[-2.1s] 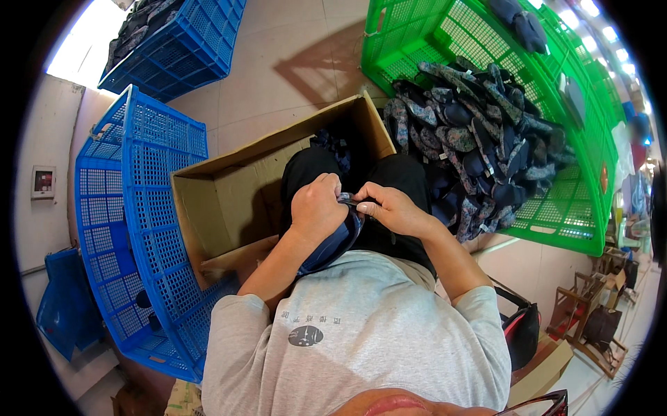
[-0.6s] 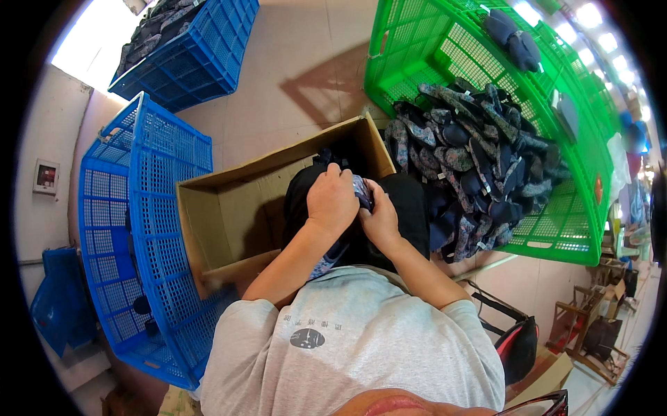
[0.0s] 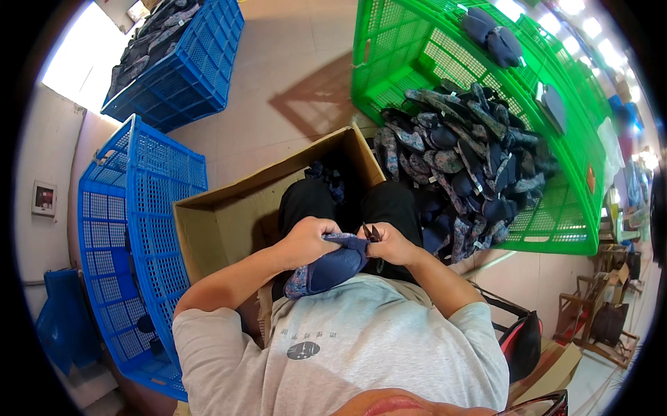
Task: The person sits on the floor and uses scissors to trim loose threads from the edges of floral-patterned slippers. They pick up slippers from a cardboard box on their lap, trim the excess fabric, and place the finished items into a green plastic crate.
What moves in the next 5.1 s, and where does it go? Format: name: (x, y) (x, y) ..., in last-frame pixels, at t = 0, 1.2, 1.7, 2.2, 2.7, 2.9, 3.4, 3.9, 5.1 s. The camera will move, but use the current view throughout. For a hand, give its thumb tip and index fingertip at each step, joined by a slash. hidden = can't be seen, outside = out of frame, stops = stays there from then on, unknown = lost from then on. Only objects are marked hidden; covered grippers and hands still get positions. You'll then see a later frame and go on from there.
navy slipper with floral lining: (329, 266) (317, 231) (316, 229) (317, 228) (311, 225) (295, 207) (298, 207) (298, 226) (299, 225)
small black thread scissors: (372, 235) (345, 215) (347, 218) (350, 224) (347, 218) (349, 217) (361, 212) (362, 221) (362, 223)
left hand: (338, 246)/(338, 240) (304, 192)/(311, 188) (306, 191)/(305, 209) (296, 219)/(288, 203) (294, 216)/(286, 220) (273, 204)/(269, 208) (278, 212)/(274, 211) (274, 233)/(273, 242) (329, 222)/(326, 218)
right hand: (363, 252)/(360, 247) (337, 214)/(336, 219) (330, 235)/(335, 224) (340, 230)/(347, 227) (332, 224)/(336, 223) (339, 220)/(334, 219) (348, 213)/(342, 208) (343, 232)/(341, 221) (342, 235)/(341, 224)

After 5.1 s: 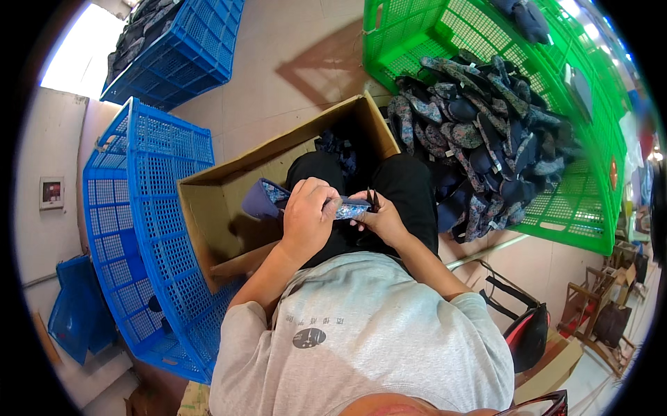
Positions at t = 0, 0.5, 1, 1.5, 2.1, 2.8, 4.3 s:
navy slipper with floral lining: (304, 204) (306, 202) (306, 200) (306, 200) (316, 202) (323, 202) (323, 202)
small black thread scissors: (373, 201) (375, 191) (354, 197) (355, 196) (372, 206) (365, 198) (364, 197)
left hand: (336, 201)/(333, 198) (334, 188)/(331, 190) (339, 184)/(336, 185) (339, 183)/(338, 183) (333, 177)/(332, 176) (335, 173)/(330, 152) (338, 176)/(338, 163)
right hand: (352, 213)/(351, 201) (375, 202)/(364, 182) (357, 210)/(350, 194) (355, 206)/(349, 193) (359, 221)/(357, 200) (352, 212)/(349, 196) (351, 212)/(348, 197)

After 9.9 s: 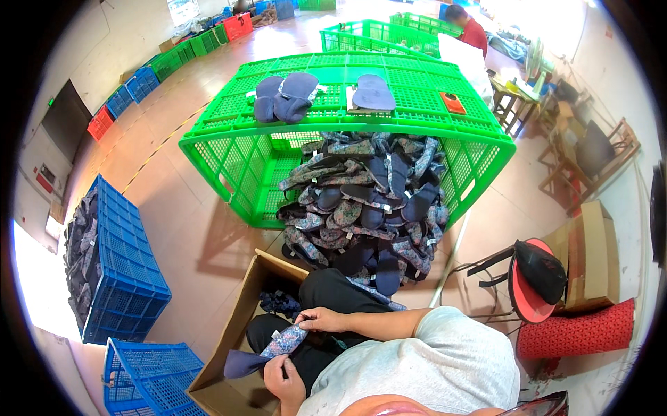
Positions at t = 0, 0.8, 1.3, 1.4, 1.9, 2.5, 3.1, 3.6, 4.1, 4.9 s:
navy slipper with floral lining: (271, 349) (281, 302) (297, 332) (295, 337) (289, 339) (287, 337) (278, 341) (278, 346) (280, 348) (269, 343)
small black thread scissors: (305, 318) hidden hidden hidden hidden hidden (266, 318) hidden hidden (280, 328)
left hand: (286, 361)/(285, 359) (286, 311)/(283, 306) (283, 335)/(288, 333) (279, 341)/(285, 339) (270, 353)/(271, 352) (260, 345)/(257, 343) (262, 356)/(264, 351) (262, 359)/(265, 355) (267, 360)/(269, 360) (257, 354)/(254, 353)
right hand: (300, 326)/(297, 328) (307, 294)/(308, 288) (298, 333)/(298, 320) (296, 343)/(295, 331) (283, 360)/(283, 349) (266, 348)/(266, 334) (258, 330)/(265, 330) (260, 338)/(265, 331) (261, 340)/(263, 329) (271, 335)/(275, 334)

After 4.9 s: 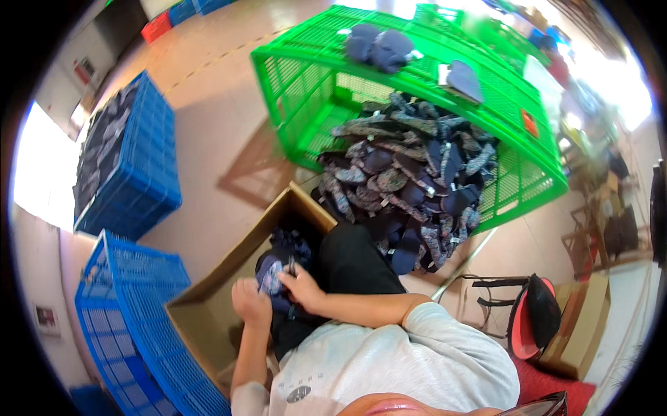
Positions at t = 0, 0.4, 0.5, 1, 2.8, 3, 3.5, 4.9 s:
navy slipper with floral lining: (275, 281) (281, 282) (280, 283) (291, 286) (274, 298) (273, 296) (294, 281) hidden
small black thread scissors: (292, 268) (298, 265) (296, 263) (307, 275) (313, 280) (308, 266) (328, 249) (414, 243)
left hand: (259, 288)/(257, 286) (271, 281)/(264, 270) (276, 285)/(269, 272) (283, 291)/(277, 279) (221, 287)/(228, 260) (231, 282)/(224, 266) (243, 280)/(249, 275) (280, 280)/(281, 272)
right hand: (280, 272)/(284, 273) (282, 279)/(288, 273) (283, 278)/(287, 273) (308, 286)/(305, 268) (315, 294)/(303, 289) (307, 281)/(297, 270) (324, 245)/(325, 249) (413, 241)/(412, 238)

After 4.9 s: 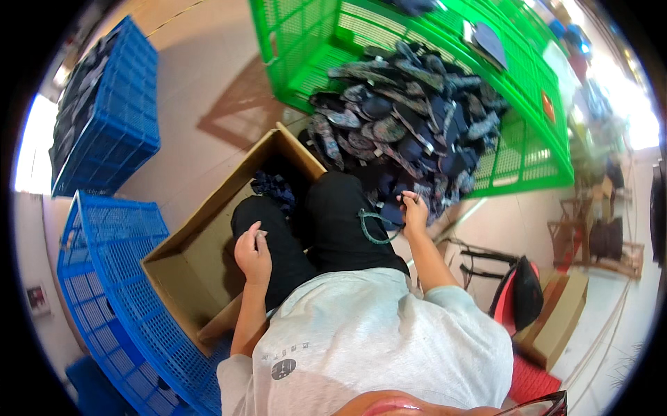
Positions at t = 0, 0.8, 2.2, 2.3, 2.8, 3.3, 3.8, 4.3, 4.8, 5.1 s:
small black thread scissors: (405, 199) (423, 188) (431, 167) (406, 157) (293, 250) (300, 230) (303, 229) (282, 241) stops
inside-out floral slipper: hidden hidden (409, 179) (383, 169) (245, 285) (267, 301) (272, 293) (265, 295) stops
left hand: (259, 234)/(260, 225) (247, 241)/(248, 233) (247, 272)/(246, 265) (246, 273)/(245, 265) (205, 331)/(203, 327) (264, 271)/(260, 259) (269, 260)/(262, 259) (269, 259)/(262, 263) (274, 258)/(271, 260) (276, 257)/(273, 259)
right hand: (404, 197)/(403, 193) (420, 188)/(426, 184) (424, 166)/(425, 166) (399, 154)/(400, 153) (289, 255)/(283, 253) (287, 242)/(285, 239) (292, 240)/(288, 236) (287, 246)/(288, 233) (284, 247)/(290, 238) (286, 246)/(294, 239)

